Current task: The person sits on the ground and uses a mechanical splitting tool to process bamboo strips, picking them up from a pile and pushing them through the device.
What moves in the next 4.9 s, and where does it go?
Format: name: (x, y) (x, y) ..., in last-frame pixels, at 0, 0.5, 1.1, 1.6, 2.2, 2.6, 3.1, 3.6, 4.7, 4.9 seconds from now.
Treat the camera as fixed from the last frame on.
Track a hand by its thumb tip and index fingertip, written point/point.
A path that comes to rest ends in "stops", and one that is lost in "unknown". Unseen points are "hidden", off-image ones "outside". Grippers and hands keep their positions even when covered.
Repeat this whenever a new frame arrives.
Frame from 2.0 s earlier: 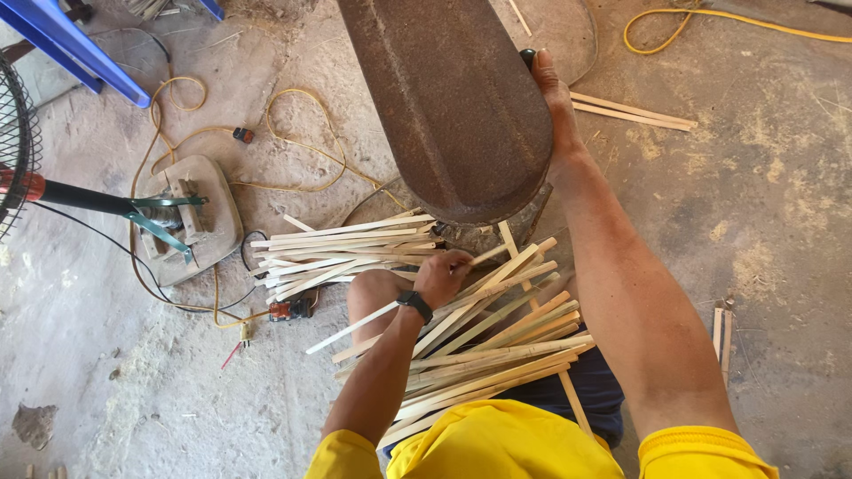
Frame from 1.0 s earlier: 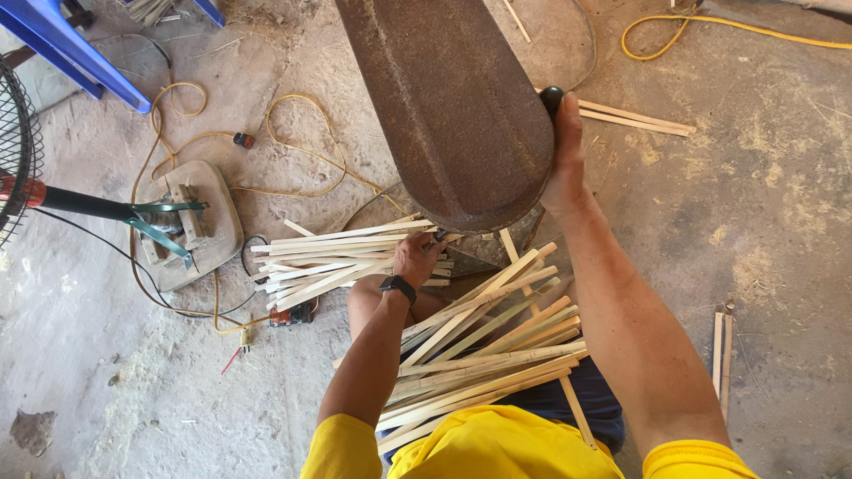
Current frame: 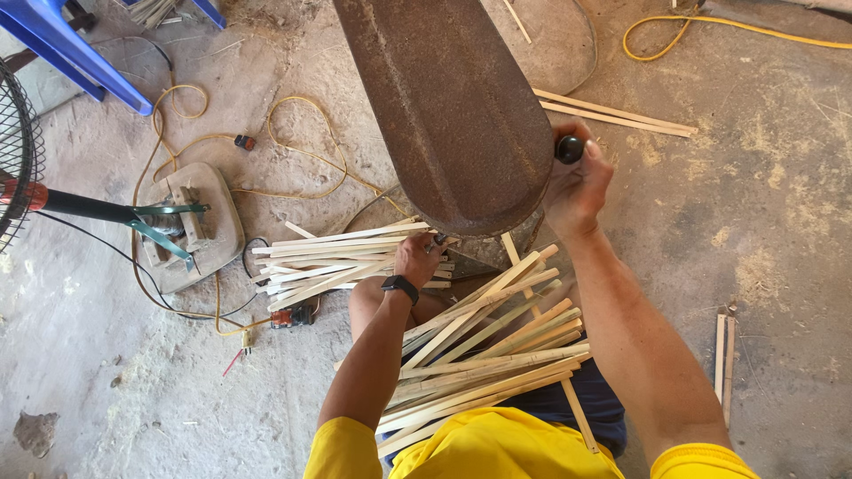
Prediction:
machine lever with black knob: (568, 148) (519, 53) hidden hidden hidden (520, 56) (558, 116) (547, 136) (557, 160) (535, 119)
flat bamboo strip: hidden (477, 299) (461, 305) (455, 296) (365, 269) (367, 269) (370, 270) (382, 265) (436, 239) (436, 245)
left hand: (444, 243)/(436, 241) (439, 249)/(435, 245) (484, 279)/(482, 277) (491, 284)/(486, 277) (425, 246)/(422, 243) (428, 245)/(424, 243) (427, 245)/(425, 243) (442, 243)/(427, 246) stops
right hand: (586, 142)/(549, 142) (532, 49)/(504, 60) (525, 50)/(501, 57) (524, 54)/(500, 61) (521, 54)/(496, 67) (531, 54)/(504, 65) (576, 113)/(541, 108) (560, 138)/(530, 130) (567, 171)/(538, 157) (543, 120)/(513, 121)

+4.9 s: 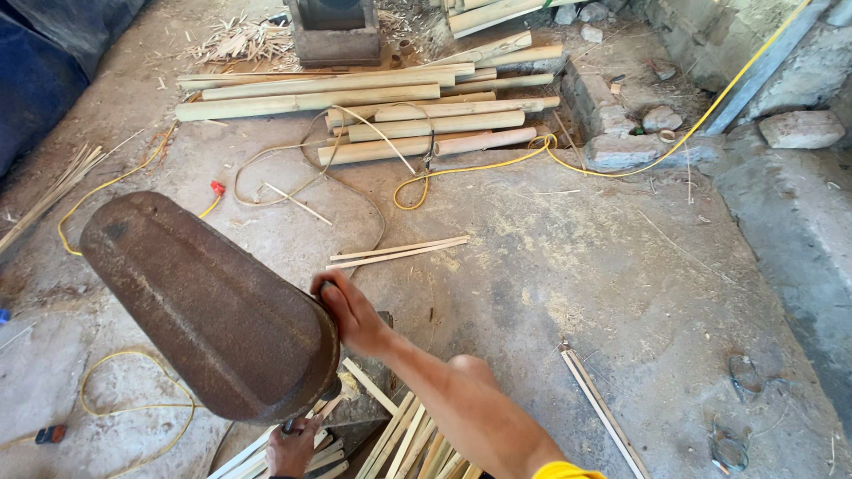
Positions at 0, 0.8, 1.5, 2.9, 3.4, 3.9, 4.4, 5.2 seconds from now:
machine lever with black knob: (325, 289) hidden hidden (321, 256) (345, 277) (359, 290) (366, 303) hidden
flat bamboo strip: hidden (380, 445) (270, 471) (263, 461) (268, 461) (273, 451) (269, 458) (204, 474)
left hand: (320, 411)/(305, 430) (377, 457)/(374, 456) (314, 431)/(312, 428) (318, 411)/(310, 411) (324, 406)/(314, 413) (325, 405)/(311, 415) (325, 409)/(311, 416) (291, 435)/(284, 434)
right hand: (329, 289)/(311, 296) (295, 257)/(288, 274) (328, 248)/(322, 262) (332, 248)/(317, 259) (351, 281)/(330, 282) (366, 295)/(343, 292) (375, 307)/(350, 305) (304, 256)/(296, 273)

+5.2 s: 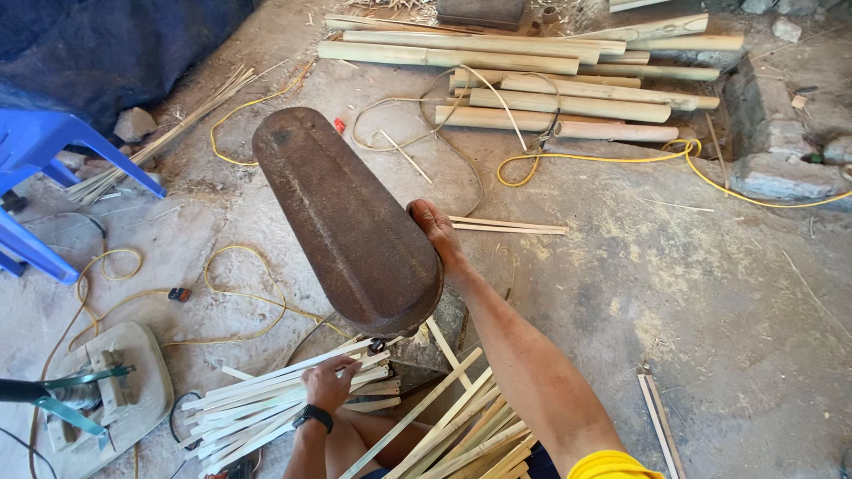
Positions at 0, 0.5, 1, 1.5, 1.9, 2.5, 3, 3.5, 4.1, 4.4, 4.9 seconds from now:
machine lever with black knob: hidden hidden hidden hidden (442, 208) (463, 231) (470, 247) (471, 246) (444, 214) (432, 199) (434, 200)
flat bamboo strip: (415, 412) (413, 408) (342, 372) (320, 379) (322, 384) (324, 387) (328, 382) (327, 385) hidden hidden hidden
flat bamboo strip: hidden hidden hidden hidden hidden hidden hidden hidden (429, 432) (425, 433) (358, 408)
left hand: (360, 364)/(353, 361) (428, 397)/(427, 396) (389, 357)/(382, 356) (374, 355)/(370, 355) (377, 354)/(372, 355) (377, 357)/(373, 357) (393, 349)/(383, 352) (393, 349)/(385, 350) (400, 358)/(393, 351) (459, 393)/(452, 394) (398, 366)/(402, 360)
right hand: (419, 205)/(408, 220) (416, 210)/(405, 225) (440, 195)/(424, 204) (443, 196)/(426, 204) (449, 208)/(432, 219) (469, 234)/(450, 230) (479, 247)/(457, 238) (477, 247)/(457, 244) (439, 196)/(416, 203) (444, 198)/(418, 199) (442, 195)/(423, 206)

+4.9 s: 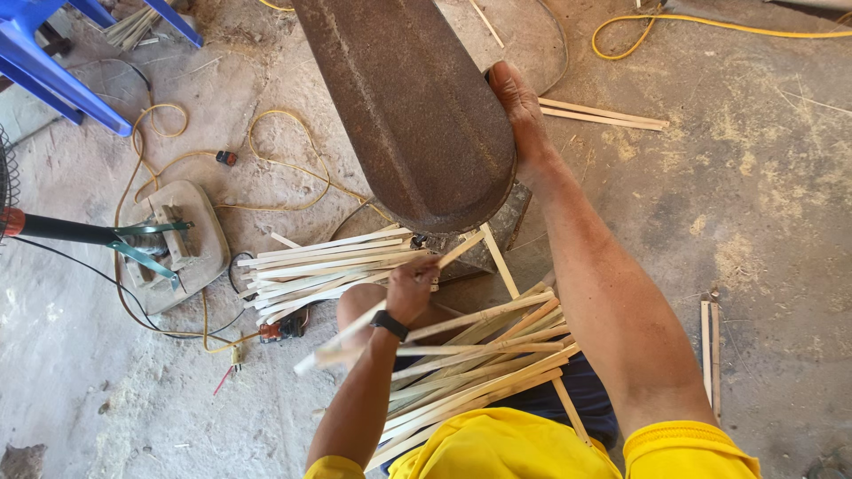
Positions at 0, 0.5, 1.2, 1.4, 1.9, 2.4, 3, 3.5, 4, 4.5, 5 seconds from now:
machine lever with black knob: (489, 75) (487, 77) (522, 126) (528, 133) (537, 156) hidden hidden hidden hidden (487, 75) (519, 117)
flat bamboo strip: (390, 301) (354, 280) (353, 277) (352, 277) (351, 280) (357, 280) (525, 315) (821, 377) stops
flat bamboo strip: (446, 326) (446, 326) (446, 326) (446, 326) (446, 326) (446, 326) (446, 326) (415, 302) (352, 286) (351, 278) (350, 277)
left hand: (432, 266)/(437, 259) (421, 255)/(417, 252) (422, 257)/(412, 237) (423, 256)/(408, 230) (420, 251)/(416, 249) (419, 258)/(416, 257) (635, 439)/(653, 431) (474, 284)/(478, 280) (417, 248)/(408, 246) stops
right hand: (501, 66)/(474, 83) (501, 72)/(472, 84) (535, 126)/(505, 118) (542, 131)/(511, 121) (549, 160)/(520, 152) (491, 60)/(463, 72) (492, 55)/(464, 58) (485, 55)/(459, 50) (488, 63)/(461, 61) (500, 75)/(468, 82) (527, 122)/(497, 120)

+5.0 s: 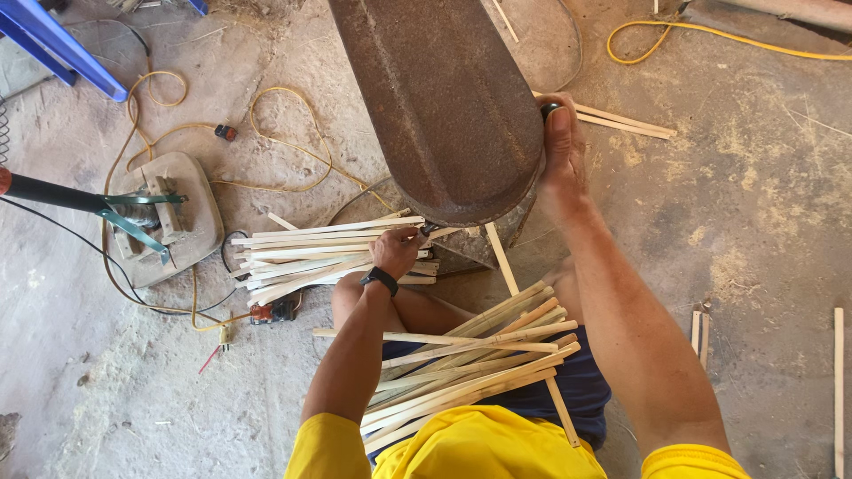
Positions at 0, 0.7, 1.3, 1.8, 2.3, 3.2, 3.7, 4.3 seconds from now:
machine lever with black knob: (550, 112) (557, 149) hidden hidden hidden hidden hidden hidden
flat bamboo strip: (354, 263) (355, 264) (336, 262) hidden hidden hidden hidden hidden
flat bamboo strip: (437, 339) (437, 339) (437, 339) (428, 327) (363, 264) (353, 266) (354, 263) (358, 260)
left hand: (424, 237)/(418, 232) (424, 237)/(417, 232) (401, 234)/(391, 222) (468, 310)/(469, 305) (406, 249)/(403, 246) (410, 243)/(406, 240) (427, 237)/(416, 232) (418, 239)/(412, 236)
right hand: (559, 117)/(525, 114) (573, 154)/(541, 145) (516, 54)/(487, 61) (529, 53)/(496, 59) (527, 54)/(492, 64) (569, 127)/(536, 120) (575, 151)/(543, 136) (523, 47)/(497, 60)

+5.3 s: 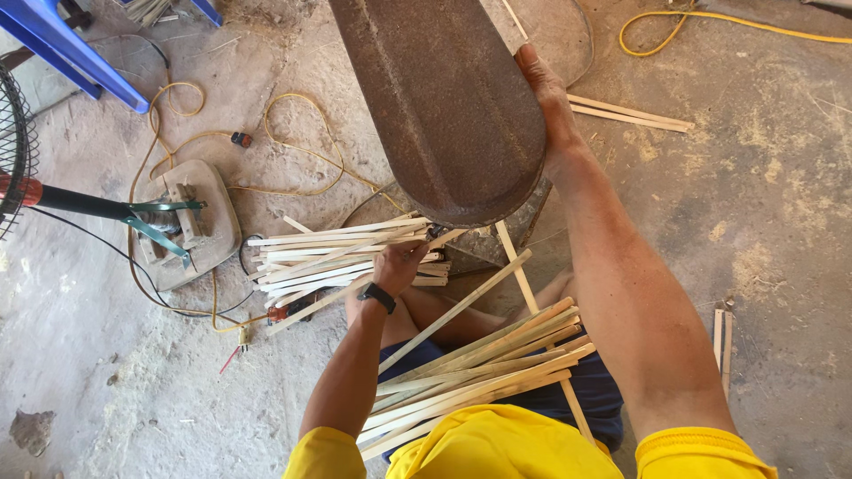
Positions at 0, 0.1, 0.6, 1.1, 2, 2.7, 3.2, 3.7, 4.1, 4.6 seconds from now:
machine lever with black knob: hidden hidden (517, 60) (526, 73) (560, 137) (514, 64) (520, 59) (518, 64) (518, 66) (546, 107)
flat bamboo strip: (366, 279) (364, 279) (359, 272) (359, 270) (361, 270) (359, 262) (343, 248) stops
flat bamboo strip: (450, 314) (450, 314) (450, 314) (450, 314) (450, 314) (450, 314) (452, 314) (365, 281) (360, 269) (361, 269)
left hand: (425, 247)/(423, 244) (427, 243)/(423, 240) (424, 245)/(422, 243) (428, 241)/(424, 238) (427, 241)/(424, 238) (414, 243)/(413, 240) (487, 284)/(489, 275) (423, 246)/(420, 247) (426, 240)/(421, 243) (427, 240)/(422, 239)
right hand: (528, 56)/(498, 58) (527, 55)/(494, 60) (527, 54)/(491, 63) (541, 69)/(507, 87) (570, 143)/(537, 133) (527, 55)/(494, 63) (534, 52)/(495, 65) (535, 57)/(495, 64) (531, 58)/(492, 68) (562, 107)/(523, 113)

